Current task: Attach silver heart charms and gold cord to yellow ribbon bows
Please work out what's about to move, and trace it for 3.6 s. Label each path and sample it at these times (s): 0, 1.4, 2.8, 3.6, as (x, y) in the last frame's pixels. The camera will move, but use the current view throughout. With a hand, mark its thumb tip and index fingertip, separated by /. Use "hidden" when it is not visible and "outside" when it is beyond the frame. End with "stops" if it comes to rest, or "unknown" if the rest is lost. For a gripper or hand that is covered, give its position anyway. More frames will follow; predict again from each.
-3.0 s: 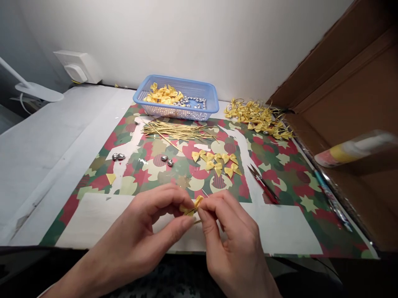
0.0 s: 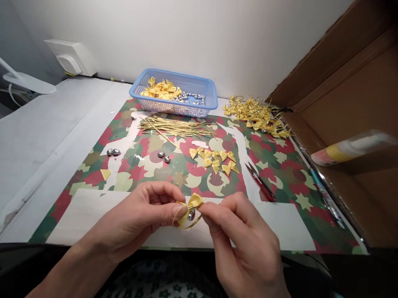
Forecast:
yellow ribbon bow with silver charm and gold cord: (191, 209) (190, 211) (188, 217) (189, 219)
left hand: (190, 207)/(184, 205) (192, 213)/(185, 209) (190, 218)/(182, 213) (191, 219)/(184, 214)
right hand: (215, 214)/(198, 208) (211, 212)/(192, 208) (205, 213)/(188, 215) (209, 217)/(185, 209)

